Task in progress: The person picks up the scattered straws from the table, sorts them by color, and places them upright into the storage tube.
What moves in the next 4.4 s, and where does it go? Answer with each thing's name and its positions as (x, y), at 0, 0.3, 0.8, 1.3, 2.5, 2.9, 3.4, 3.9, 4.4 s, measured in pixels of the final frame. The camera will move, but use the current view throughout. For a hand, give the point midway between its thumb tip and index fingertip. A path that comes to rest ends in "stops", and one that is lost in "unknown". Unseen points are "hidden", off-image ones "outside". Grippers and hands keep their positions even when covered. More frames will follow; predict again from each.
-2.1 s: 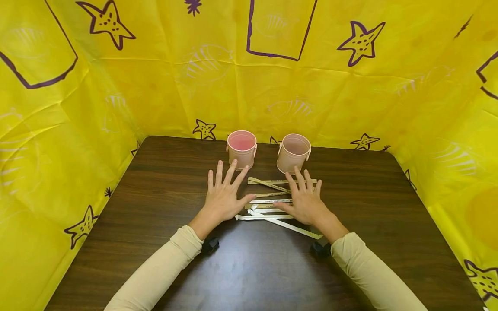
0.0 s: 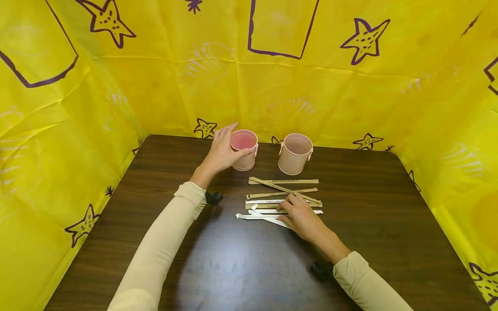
white paper-wrapped straw: (277, 216) (278, 214) (280, 212) (284, 203) (286, 148) (284, 122) (264, 133) (258, 140) (258, 138)
right hand: (276, 217) (276, 216) (277, 215) (282, 207) (282, 145) (278, 122) (263, 129) (262, 135) (266, 156)

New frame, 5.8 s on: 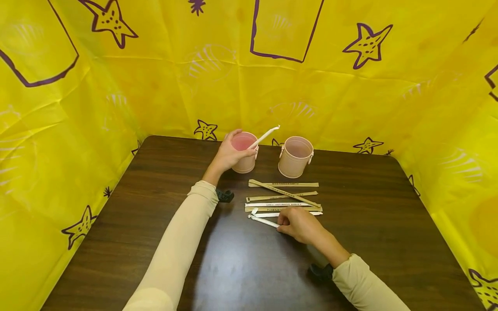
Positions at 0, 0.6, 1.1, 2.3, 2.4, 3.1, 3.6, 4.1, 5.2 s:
white paper-wrapped straw: (283, 228) (281, 219) (280, 189) (269, 137) (267, 138) (256, 146) stops
white wrapped straw with bent end: (276, 214) (276, 214) (276, 214) (276, 214) (276, 214) (276, 214) (276, 214) (276, 214) (287, 218)
right hand: (277, 230) (274, 220) (276, 188) (266, 134) (263, 134) (259, 144) (263, 168) (273, 212) (274, 219)

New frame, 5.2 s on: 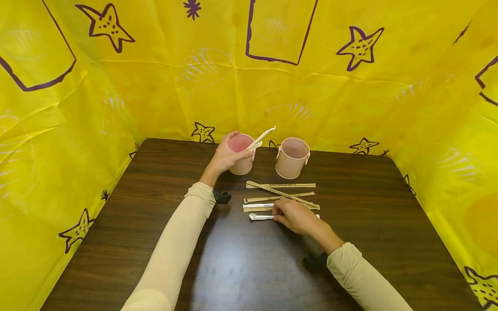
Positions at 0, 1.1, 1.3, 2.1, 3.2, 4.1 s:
white wrapped straw with bent end: (282, 217) (284, 150) (283, 142) (265, 136) (255, 145) (255, 145)
right hand: (271, 219) (281, 149) (281, 142) (260, 135) (264, 155) (270, 204)

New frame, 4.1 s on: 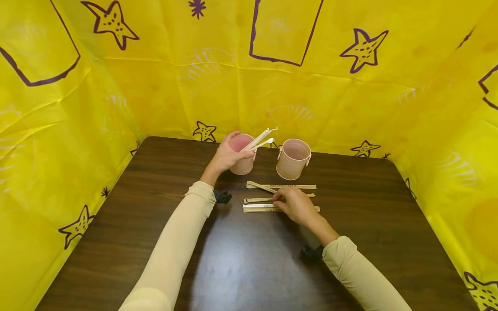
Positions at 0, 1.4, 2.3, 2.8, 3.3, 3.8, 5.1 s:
white wrapped straw with print: (279, 206) (282, 173) (287, 141) (268, 141) (259, 141) stops
right hand: (271, 204) (279, 174) (283, 141) (263, 141) (254, 144) (258, 163) (279, 216)

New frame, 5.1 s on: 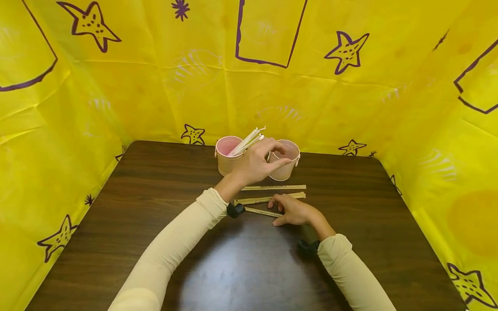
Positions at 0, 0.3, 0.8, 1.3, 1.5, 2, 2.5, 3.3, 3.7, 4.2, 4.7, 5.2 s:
brown paper-wrapped straw: (272, 214) (272, 214) (272, 214) (278, 209) (277, 209) (281, 214) (294, 218) (330, 143) (325, 136) (312, 143) (302, 154) (301, 154)
left hand: (285, 156) (298, 153) (294, 144) (292, 149) stops
right hand: (269, 218) (267, 217) (266, 218) (267, 217) (268, 216) (275, 219) (289, 223) (324, 143) (317, 136) (303, 143) (304, 155) (275, 191)

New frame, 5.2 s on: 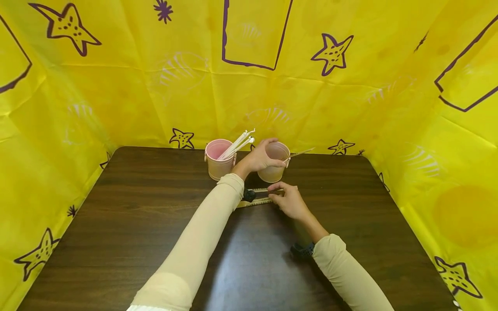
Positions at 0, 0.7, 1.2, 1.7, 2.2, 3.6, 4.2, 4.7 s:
brown paper-wrapped straw: (265, 201) (266, 208) (273, 209) (276, 204) (298, 179) (298, 149) (293, 154) (292, 153)
brown paper-wrapped straw: (264, 200) (266, 208) (272, 210) stops
right hand: (266, 193) (261, 210) (269, 212) (273, 207) (290, 177) (292, 146) (288, 153) (283, 182)

